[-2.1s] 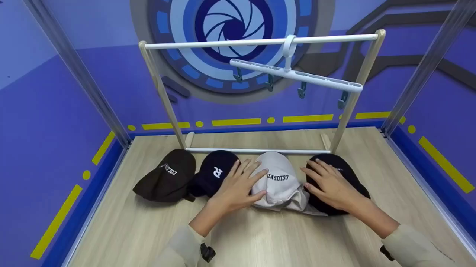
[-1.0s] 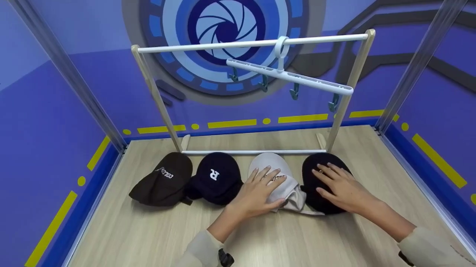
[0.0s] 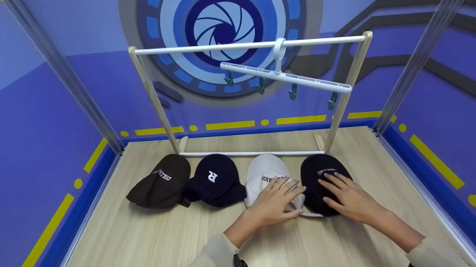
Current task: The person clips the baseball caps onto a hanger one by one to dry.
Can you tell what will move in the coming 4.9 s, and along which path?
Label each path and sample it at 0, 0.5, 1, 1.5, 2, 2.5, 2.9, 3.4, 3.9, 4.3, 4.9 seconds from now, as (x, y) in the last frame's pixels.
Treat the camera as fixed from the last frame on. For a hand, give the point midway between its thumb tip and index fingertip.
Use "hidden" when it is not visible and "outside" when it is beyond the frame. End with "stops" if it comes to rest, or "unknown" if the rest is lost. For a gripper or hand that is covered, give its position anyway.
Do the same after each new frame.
left hand: (306, 200) (314, 202) (317, 204) (323, 205) (329, 202) unknown
right hand: (323, 191) (331, 194) (335, 195) (339, 200) (343, 202) (343, 199) (342, 196) stops

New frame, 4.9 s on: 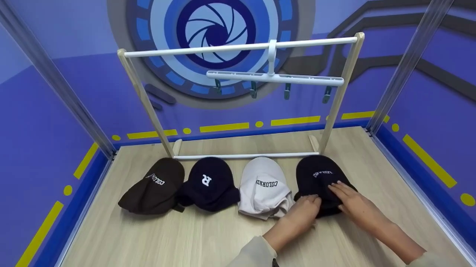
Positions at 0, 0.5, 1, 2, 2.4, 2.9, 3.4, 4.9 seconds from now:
black baseball cap: (323, 185) (323, 183) (323, 182) (338, 177) (338, 172) (339, 159) (337, 151) (332, 144)
left hand: (318, 210) (318, 210) (317, 205) (312, 179) (311, 167) (314, 155) (318, 133) (321, 116)
right hand: (336, 198) (336, 197) (338, 194) (338, 163) (339, 153) (336, 141) (331, 127) (329, 115)

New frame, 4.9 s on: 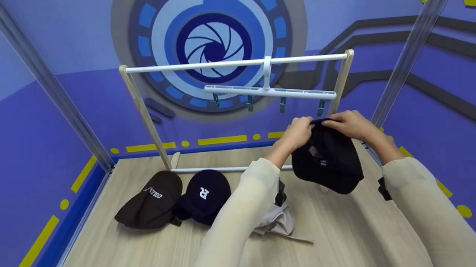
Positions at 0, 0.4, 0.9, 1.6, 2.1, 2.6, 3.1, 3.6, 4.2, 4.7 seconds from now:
black baseball cap: (328, 156) (325, 155) (323, 158) (326, 163) (322, 160) (319, 159) (323, 156) (324, 156) (317, 158) (315, 157)
left hand: (316, 128) (316, 120) (325, 107) (323, 115) (318, 115) (319, 116) (321, 117) (319, 116) (315, 125) (294, 148)
right hand: (325, 127) (324, 129) (324, 130) (327, 136) (329, 135) (328, 135) (329, 134) (327, 134) (321, 139) (324, 142)

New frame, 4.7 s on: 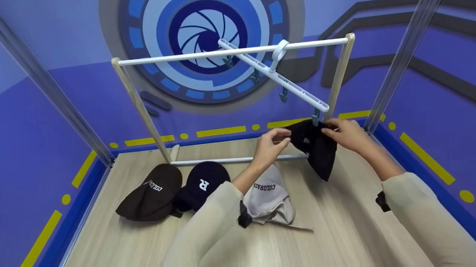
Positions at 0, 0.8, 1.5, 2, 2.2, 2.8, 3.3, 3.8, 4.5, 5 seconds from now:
white Colorado baseball cap: (268, 194) (268, 194) (268, 194) (268, 194) (268, 194) (251, 196) (252, 198) stops
left hand: (293, 138) (265, 169) (253, 182) (253, 191) (256, 198) (262, 210) (257, 207) (258, 204) stops
right hand: (323, 130) (328, 129) (301, 161) (278, 193) (273, 202) (268, 208) (270, 208) (272, 204) stops

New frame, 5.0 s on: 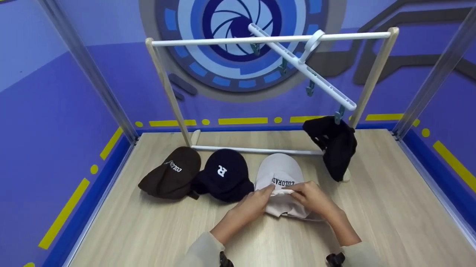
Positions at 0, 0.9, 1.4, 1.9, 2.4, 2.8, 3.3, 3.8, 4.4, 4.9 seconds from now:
white Colorado baseball cap: (281, 185) (282, 186) (284, 185) (286, 185) (287, 184) (286, 184) (287, 182) (288, 177) (288, 170) (288, 165)
left hand: (271, 194) (274, 195) (281, 184) (282, 172) (278, 163) (278, 162) (280, 161) (280, 158) (282, 151) (285, 145)
right hand: (287, 194) (288, 193) (291, 185) (295, 173) (293, 171) (292, 170) (293, 166) (295, 160) (296, 154) (297, 149)

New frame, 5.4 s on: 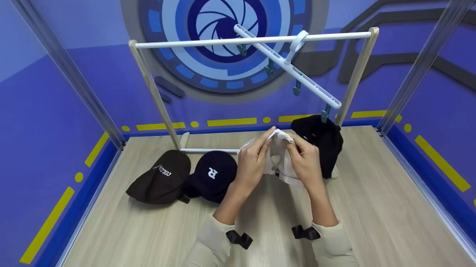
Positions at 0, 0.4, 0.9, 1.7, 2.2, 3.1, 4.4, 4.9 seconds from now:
white Colorado baseball cap: (277, 156) (278, 151) (278, 147) (278, 142) (280, 139) (284, 134) (288, 131) (289, 128)
left hand: (275, 137) (276, 132) (277, 128) (274, 124) (277, 119) (282, 109) (292, 104) (294, 101)
right hand: (286, 140) (287, 135) (287, 130) (285, 124) (290, 122) (293, 117) (297, 111) (298, 109)

